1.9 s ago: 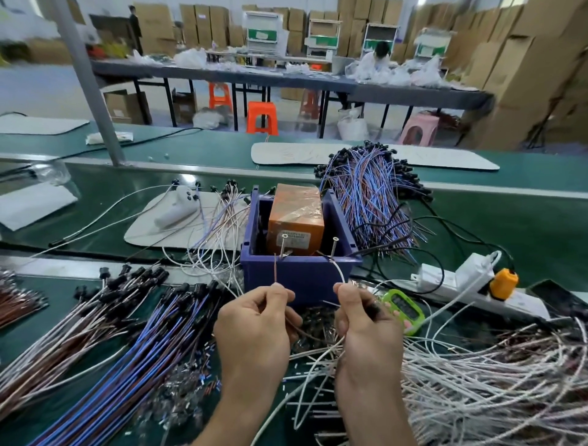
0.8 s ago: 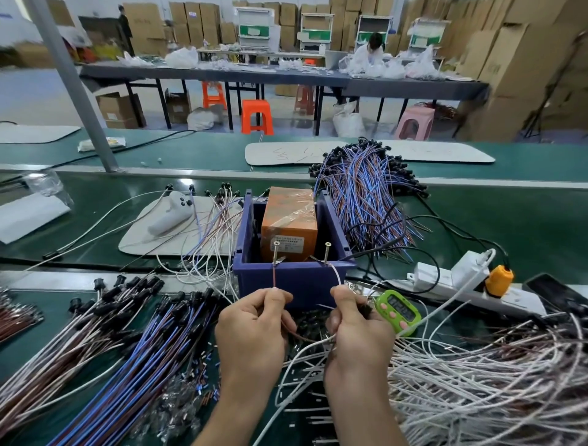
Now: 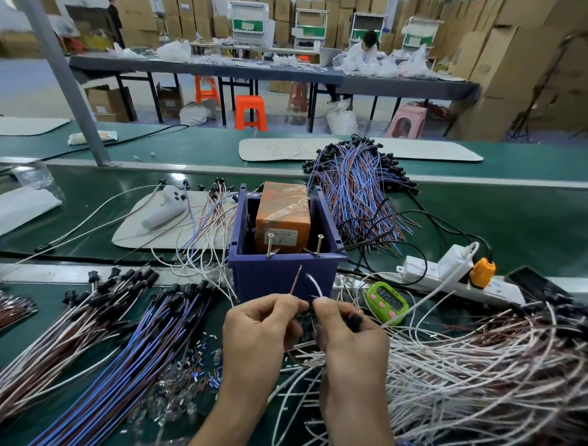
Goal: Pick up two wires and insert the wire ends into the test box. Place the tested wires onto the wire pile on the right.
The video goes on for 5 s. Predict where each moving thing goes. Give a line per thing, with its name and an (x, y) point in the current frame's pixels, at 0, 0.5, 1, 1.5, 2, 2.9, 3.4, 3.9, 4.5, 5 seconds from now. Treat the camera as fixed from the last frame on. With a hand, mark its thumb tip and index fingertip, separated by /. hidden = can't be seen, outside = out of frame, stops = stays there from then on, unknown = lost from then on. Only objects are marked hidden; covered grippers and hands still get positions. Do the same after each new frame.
white and brown wire pair with bulb: (308, 360) (339, 369) (445, 351) (462, 373) hidden hidden hidden hidden hidden hidden
blue and brown wire pair with bulb: hidden hidden hidden hidden hidden hidden hidden (167, 329) (186, 358) (234, 376)
left hand: (295, 297)/(308, 307) (308, 311)/(317, 315) (318, 326)/(328, 337) (357, 363)/(349, 389) (447, 424)/(433, 350) (178, 316)/(188, 303) (150, 351)/(151, 332) (165, 350)/(158, 313) (171, 372)/(183, 348) (149, 374)/(154, 358)
right hand: (315, 300)/(312, 308) (405, 318)/(370, 323) outside (538, 306)/(577, 306) (423, 340)/(425, 347) (248, 325)/(232, 323) (186, 328)/(171, 323) (179, 310)/(192, 331) (244, 286)/(221, 298) (309, 291)/(294, 326)

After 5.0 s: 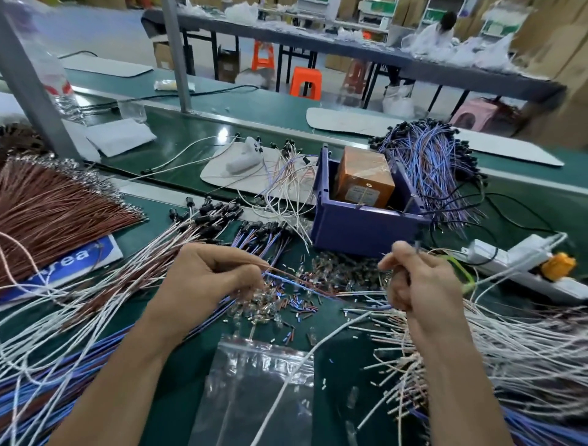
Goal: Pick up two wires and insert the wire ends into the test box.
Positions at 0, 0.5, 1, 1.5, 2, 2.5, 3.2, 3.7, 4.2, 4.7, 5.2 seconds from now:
blue and brown wire pair with bulb: (326, 294) (302, 293) (331, 350) (320, 366) (324, 357) (360, 307) (362, 315) (362, 317) (364, 320) (362, 322) (361, 310)
left hand: (263, 274)/(267, 263) (278, 271)/(288, 275) (243, 247)/(254, 247) (281, 256)/(284, 247) (303, 270)/(305, 256) (361, 235)/(368, 238) (366, 238)/(374, 246) (358, 237)/(366, 247) (359, 239)/(367, 246) (358, 237)/(367, 246) (384, 235)/(380, 249)
right hand: (395, 241)/(380, 267) (287, 310)/(279, 298) (322, 272)/(312, 287) (301, 280)/(297, 302) (313, 272)/(308, 289) (371, 251)/(370, 253) (413, 254)/(412, 259) (411, 254)/(411, 258) (411, 257)/(407, 268) (404, 257)/(401, 267) (406, 254)/(412, 266)

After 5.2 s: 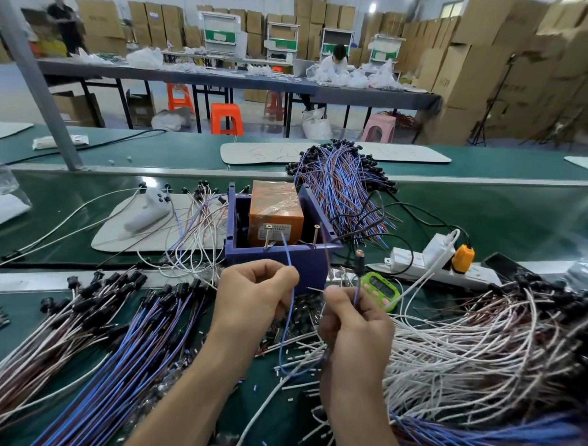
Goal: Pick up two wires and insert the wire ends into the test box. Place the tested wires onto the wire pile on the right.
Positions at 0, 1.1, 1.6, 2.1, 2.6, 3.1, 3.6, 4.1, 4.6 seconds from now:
blue and brown wire pair with bulb: (285, 372) outside outside hidden hidden hidden hidden hidden hidden
blue and brown wire pair with bulb: hidden hidden hidden hidden hidden hidden (171, 349) (244, 349) (284, 341)
left hand: (295, 277)/(292, 295) outside outside (357, 364)/(377, 360) (184, 333)/(169, 312) (160, 328)/(168, 314) (152, 328)/(160, 316) (247, 350)/(254, 324) (211, 347)/(206, 338)
right hand: (324, 289)/(328, 304) outside outside (423, 372)/(417, 380) (227, 336)/(206, 320) (188, 311)/(209, 299) (185, 321)/(186, 327) (263, 325)/(245, 331) (369, 282)/(361, 273)

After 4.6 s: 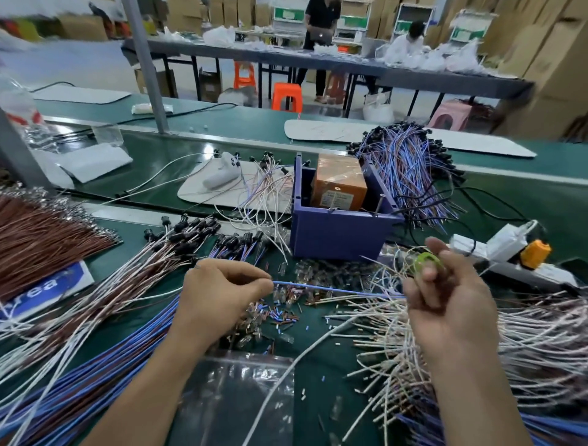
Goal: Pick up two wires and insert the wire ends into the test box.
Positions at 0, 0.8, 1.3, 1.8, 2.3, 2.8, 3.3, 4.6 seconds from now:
blue and brown wire pair with bulb: (340, 291) (350, 373) (354, 367) (336, 371) (334, 329) (317, 325) (342, 311) (352, 330)
left hand: (275, 285)/(273, 275) (267, 278)/(268, 264) (254, 261)/(253, 249) (260, 262)/(263, 262) (281, 269)/(283, 263) (317, 268)/(325, 262) (339, 243)/(345, 277) (330, 238)/(320, 270)
right hand: (429, 252)/(422, 241) (321, 294)/(317, 311) (343, 283)/(335, 297) (318, 296)/(319, 309) (352, 264)/(347, 271) (340, 266)/(336, 274) (356, 270)/(343, 266) (366, 259)/(350, 268)

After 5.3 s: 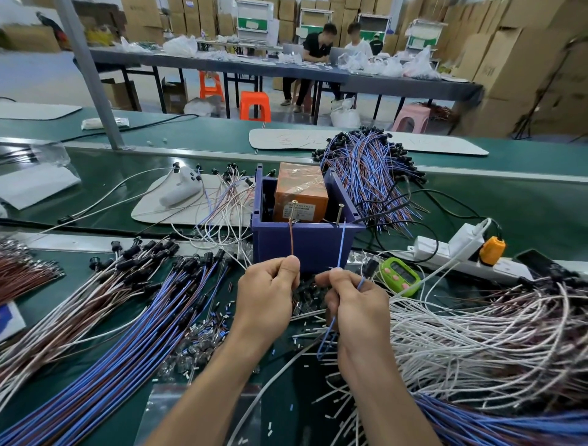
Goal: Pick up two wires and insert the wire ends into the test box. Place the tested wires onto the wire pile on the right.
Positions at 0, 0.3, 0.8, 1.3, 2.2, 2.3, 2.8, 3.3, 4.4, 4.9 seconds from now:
blue and brown wire pair with bulb: (322, 351) (325, 353) (323, 379) (370, 348) outside outside hidden hidden hidden hidden
blue and brown wire pair with bulb: hidden hidden hidden hidden hidden hidden hidden hidden (186, 308) (224, 322)
left hand: (293, 255)/(287, 291) (294, 254)/(288, 289) (309, 268)/(322, 281) (253, 259)/(263, 268) (474, 418)/(465, 413) (472, 422)/(468, 416) (407, 363)/(409, 363) (200, 327)/(193, 343) (169, 312)/(168, 307) (211, 338)/(209, 323)
right hand: (333, 269)/(316, 281) (329, 273)/(312, 283) (298, 292)/(291, 315) (461, 309)/(426, 321) outside outside (457, 368)/(430, 352) (254, 329)/(230, 334) (199, 295)/(206, 286) (279, 261)/(258, 266)

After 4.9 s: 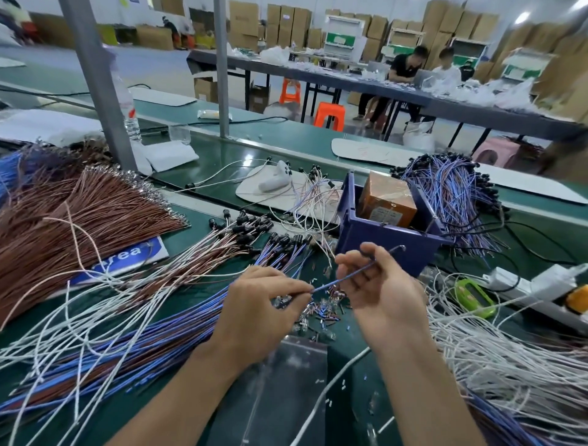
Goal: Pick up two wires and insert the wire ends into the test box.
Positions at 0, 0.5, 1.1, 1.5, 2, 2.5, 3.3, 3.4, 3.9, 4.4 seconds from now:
blue and brown wire pair with bulb: (322, 288) (364, 309) (372, 364) (389, 359) (388, 366) (394, 368) (395, 324) (398, 322) (372, 326) (370, 325)
left hand: (309, 298)/(311, 285) (292, 296)/(304, 282) (310, 308)/(316, 287) (270, 279)/(274, 261) (294, 275)/(295, 265) (299, 288)/(299, 271) (398, 245)/(403, 243) (405, 247)/(409, 242) (384, 248)/(391, 251) (386, 247)/(393, 247)
right hand: (374, 251)/(358, 250) (438, 266)/(433, 269) (335, 303)/(334, 305) (364, 284)/(361, 285) (352, 290)/(349, 291) (358, 288)/(356, 291) (397, 271)/(396, 272) (399, 270)/(398, 274) (411, 272)/(417, 276) (418, 273)/(420, 273)

